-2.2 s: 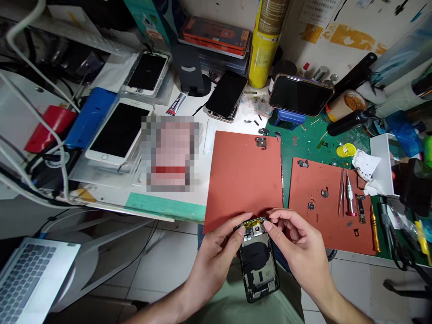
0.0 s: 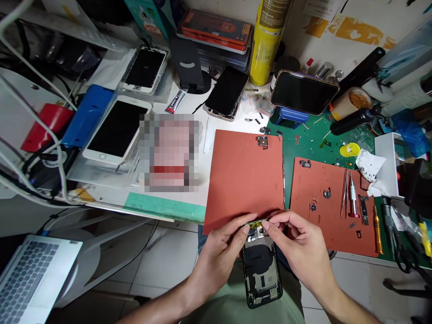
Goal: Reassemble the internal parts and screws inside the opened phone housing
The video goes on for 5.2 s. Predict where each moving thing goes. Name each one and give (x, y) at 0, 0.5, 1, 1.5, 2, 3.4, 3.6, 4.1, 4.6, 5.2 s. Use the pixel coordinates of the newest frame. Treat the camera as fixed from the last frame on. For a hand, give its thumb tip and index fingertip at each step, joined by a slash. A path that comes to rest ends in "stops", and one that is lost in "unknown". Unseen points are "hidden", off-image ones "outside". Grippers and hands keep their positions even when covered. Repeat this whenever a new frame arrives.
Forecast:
opened phone housing: (261, 265) (259, 268) (260, 266) (261, 267) (262, 267) (257, 214) stops
yellow tape strip: (256, 225) (255, 226) (255, 225) (258, 225) (258, 225) (258, 185) stops
left hand: (251, 227)/(257, 217) (249, 228)/(257, 220) (250, 228)/(258, 217) (250, 229)/(257, 219) (252, 229)/(259, 219) (228, 219)/(239, 212) (232, 219)/(244, 217) (234, 207)/(246, 202) stops
right hand: (265, 222)/(267, 227) (265, 224)/(267, 231) (266, 224)/(268, 229) (269, 226)/(271, 231) (270, 226)/(271, 231) (250, 227)/(269, 210) (249, 231)/(270, 212) (280, 227)/(277, 219) (297, 231)/(294, 225) (335, 212)/(326, 209)

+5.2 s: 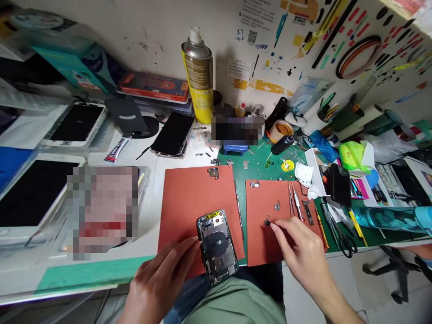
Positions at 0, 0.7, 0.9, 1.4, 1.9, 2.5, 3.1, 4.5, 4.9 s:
small silver and black phone module: (254, 184) (256, 184) (254, 188) (201, 233) (198, 233) (185, 232) (197, 226) (198, 227) (204, 229)
left hand: (186, 252)/(199, 243) (187, 256)/(197, 247) (190, 252)/(197, 243) (195, 234)/(196, 232) (193, 241)/(201, 233) (179, 244)/(189, 239) (194, 240)/(203, 236) (189, 238)/(197, 231) (199, 238)/(204, 234)
right hand: (277, 227)/(272, 226) (257, 186)/(255, 186) (254, 192)/(253, 190) (213, 235)/(211, 231) (199, 230)/(207, 254) (239, 256)/(236, 259) (226, 245)/(219, 241) (217, 237)/(211, 234) (218, 235)/(212, 232)

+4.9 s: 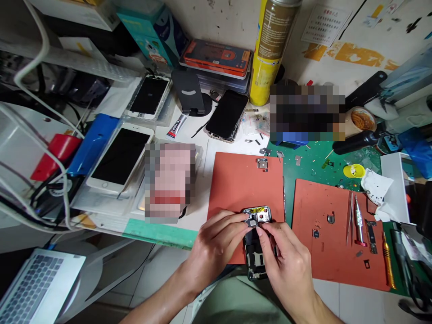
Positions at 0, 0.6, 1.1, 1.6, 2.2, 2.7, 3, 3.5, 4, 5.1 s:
opened phone housing: (257, 242) (257, 242) (257, 242) (257, 242) (261, 241) (259, 241) (256, 236) (255, 234) stops
small silver and black phone module: (251, 222) (253, 221) (264, 250) (288, 258) (304, 188) stops
metal tweezers: (350, 219) (350, 219) (350, 219) (350, 219) (350, 219) (350, 219) (350, 219) (350, 219) (350, 210) (277, 265)
left hand: (245, 229)/(251, 228) (247, 228)/(254, 227) (253, 256)/(264, 257) (263, 267)/(271, 267) (270, 253)/(257, 227) (254, 244)/(254, 220) (251, 240)/(255, 217) (255, 237)/(255, 215) (265, 236)/(253, 211) (255, 241)/(255, 216)
right hand: (265, 233)/(258, 227) (264, 230)/(257, 225) (287, 270)/(280, 262) (303, 258)/(287, 257) (319, 196)/(311, 195) (273, 247)/(269, 259) (267, 253)/(264, 265) (284, 263)/(275, 265) (357, 227)/(350, 225) (276, 258)/(266, 246)

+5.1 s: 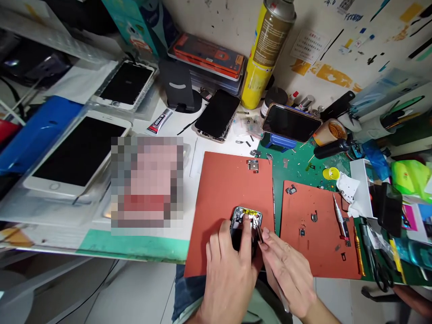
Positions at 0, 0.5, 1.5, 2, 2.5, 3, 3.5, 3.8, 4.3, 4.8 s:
opened phone housing: (246, 235) (246, 235) (244, 235) (242, 239) (244, 245) stops
metal tweezers: (271, 266) (269, 272) (251, 256) (312, 255) (369, 250) outside (349, 212) (326, 180) (320, 172) (318, 173)
yellow tape strip: (250, 212) (251, 213) (235, 217) hidden hidden hidden hidden hidden hidden hidden
left hand: (244, 246)/(246, 218) (236, 248)/(246, 218) (240, 248)/(247, 219) (249, 245)/(245, 219) (382, 226)/(327, 215) (339, 172)/(305, 180) (264, 185)/(268, 177) (280, 152)/(287, 147) (279, 151)/(285, 144) (277, 151)/(284, 144)
right hand: (268, 260)/(260, 248) (266, 260)/(258, 251) (251, 266)/(239, 262) (313, 271)/(308, 259) unknown

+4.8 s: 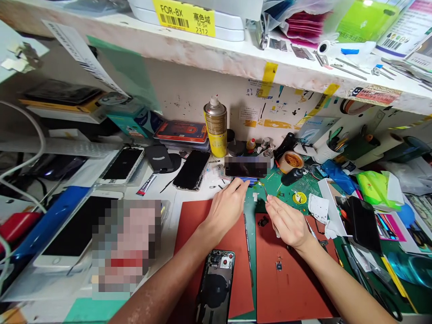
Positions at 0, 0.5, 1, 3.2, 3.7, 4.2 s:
metal tweezers: (271, 207) (271, 214) (275, 219) hidden (309, 269) (309, 269)
small black speaker module: (226, 195) (226, 195) (226, 195) (226, 195) (226, 194) (225, 259)
right hand: (270, 212)/(263, 206) (270, 215)/(261, 208) (275, 221)/(266, 212) (262, 199)/(262, 201) (228, 201)/(229, 193) (236, 277)/(218, 264)

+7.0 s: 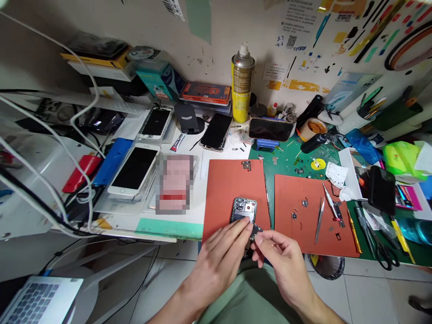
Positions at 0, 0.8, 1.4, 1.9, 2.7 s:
opened phone housing: (243, 223) (240, 226) (244, 229) (240, 222) (227, 218)
small black speaker module: (256, 233) (255, 238) (255, 266) (260, 223) (217, 219)
left hand: (239, 243)/(252, 228) (230, 220)/(238, 213) (223, 210)/(237, 194) (208, 237)/(212, 216) (217, 233)/(215, 224)
right hand: (257, 236)/(251, 245) (260, 238)/(257, 243) (259, 263)/(259, 269) (255, 227)/(262, 233) (219, 214)/(222, 220)

